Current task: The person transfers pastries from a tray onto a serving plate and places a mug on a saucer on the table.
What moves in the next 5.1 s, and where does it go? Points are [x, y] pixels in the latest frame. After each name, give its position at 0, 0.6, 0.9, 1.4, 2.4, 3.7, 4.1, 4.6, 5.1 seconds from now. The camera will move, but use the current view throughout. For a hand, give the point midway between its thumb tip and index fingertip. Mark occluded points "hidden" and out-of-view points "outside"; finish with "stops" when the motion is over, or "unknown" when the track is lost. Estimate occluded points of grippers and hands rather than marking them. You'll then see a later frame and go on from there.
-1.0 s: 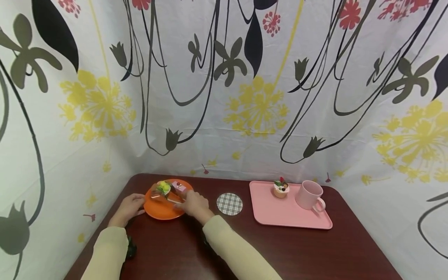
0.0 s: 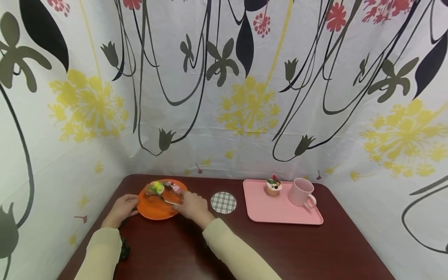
metal serving tongs: [172, 199] [178, 199] [187, 199] [200, 199] [236, 197] [273, 209] [285, 212] [292, 210] [294, 206]
right hand: [178, 200] [185, 202] [193, 201] [207, 202] [239, 199] [277, 210] [288, 215] [297, 215] [301, 211]

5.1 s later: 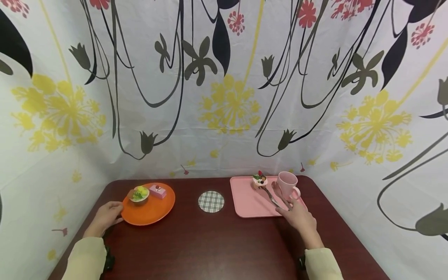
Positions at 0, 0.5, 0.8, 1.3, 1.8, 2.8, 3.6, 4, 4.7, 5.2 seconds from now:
metal serving tongs: [279, 200] [276, 198] [275, 196] [274, 193] stops
right hand: [286, 204] [284, 200] [283, 200] [281, 196] [278, 192] stops

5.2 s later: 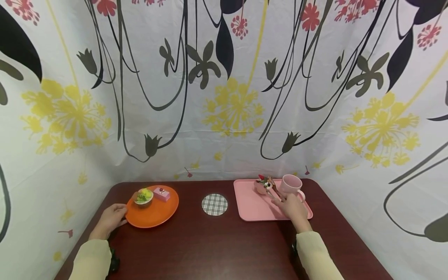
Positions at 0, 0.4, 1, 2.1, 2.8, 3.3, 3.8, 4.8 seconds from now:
metal serving tongs: [275, 195] [274, 195] [270, 193] [256, 193] [243, 193] [230, 194] [214, 196] [190, 209]
white cream cupcake with berries: [265, 184] [263, 184] [259, 182] [242, 180] [228, 180] [215, 182] [200, 185] [173, 198]
right hand: [280, 197] [278, 200] [277, 203] [258, 195] [246, 195] [234, 196] [218, 199] [192, 211]

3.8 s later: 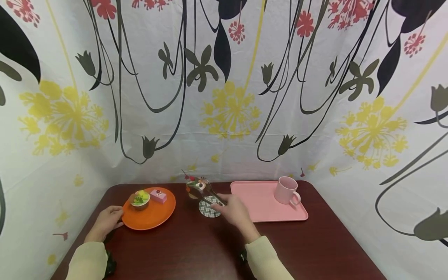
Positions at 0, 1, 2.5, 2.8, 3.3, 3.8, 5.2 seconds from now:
metal serving tongs: [211, 198] [187, 210] [170, 213] [169, 213] [170, 214] [177, 217] [218, 212]
white cream cupcake with berries: [197, 187] [170, 200] [154, 207] stops
right hand: [216, 200] [189, 212] [177, 214] [177, 215] [177, 216] [181, 218] [222, 215]

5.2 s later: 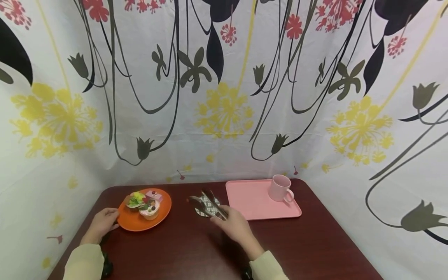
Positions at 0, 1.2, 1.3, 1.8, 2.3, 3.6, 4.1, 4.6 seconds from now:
metal serving tongs: [214, 211] [256, 212] [259, 213] [273, 218] [286, 222] [293, 233] stops
right hand: [218, 213] [261, 217] [264, 216] [279, 222] [293, 225] [297, 233] [297, 232] [305, 215]

